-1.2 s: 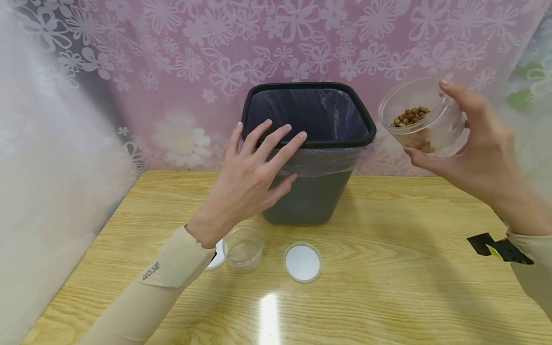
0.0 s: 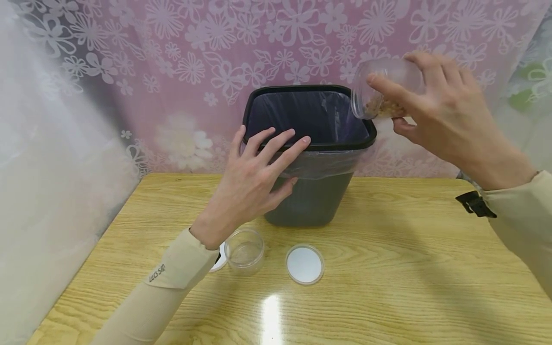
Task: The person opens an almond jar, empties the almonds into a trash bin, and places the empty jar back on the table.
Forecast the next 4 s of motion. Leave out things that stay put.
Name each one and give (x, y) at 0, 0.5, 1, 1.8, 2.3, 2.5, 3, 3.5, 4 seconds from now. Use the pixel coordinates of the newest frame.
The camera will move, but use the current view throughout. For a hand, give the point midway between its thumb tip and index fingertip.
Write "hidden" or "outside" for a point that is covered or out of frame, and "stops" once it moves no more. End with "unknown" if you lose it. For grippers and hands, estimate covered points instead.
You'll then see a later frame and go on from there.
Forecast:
large clear plastic jar: (388, 89) (382, 82) (374, 82) (355, 84) (355, 85) (362, 81) (395, 82) (421, 102) (427, 144)
bunch of brown almonds: (386, 107) (360, 111) (352, 111) hidden hidden hidden hidden hidden hidden
left hand: (307, 160) (307, 160) (306, 159) (306, 159) (305, 159) (303, 161) (287, 177) (275, 197) (270, 217)
right hand: (390, 104) (380, 97) (370, 99) (356, 93) (359, 99) (365, 97) (396, 95) (422, 113) (441, 154)

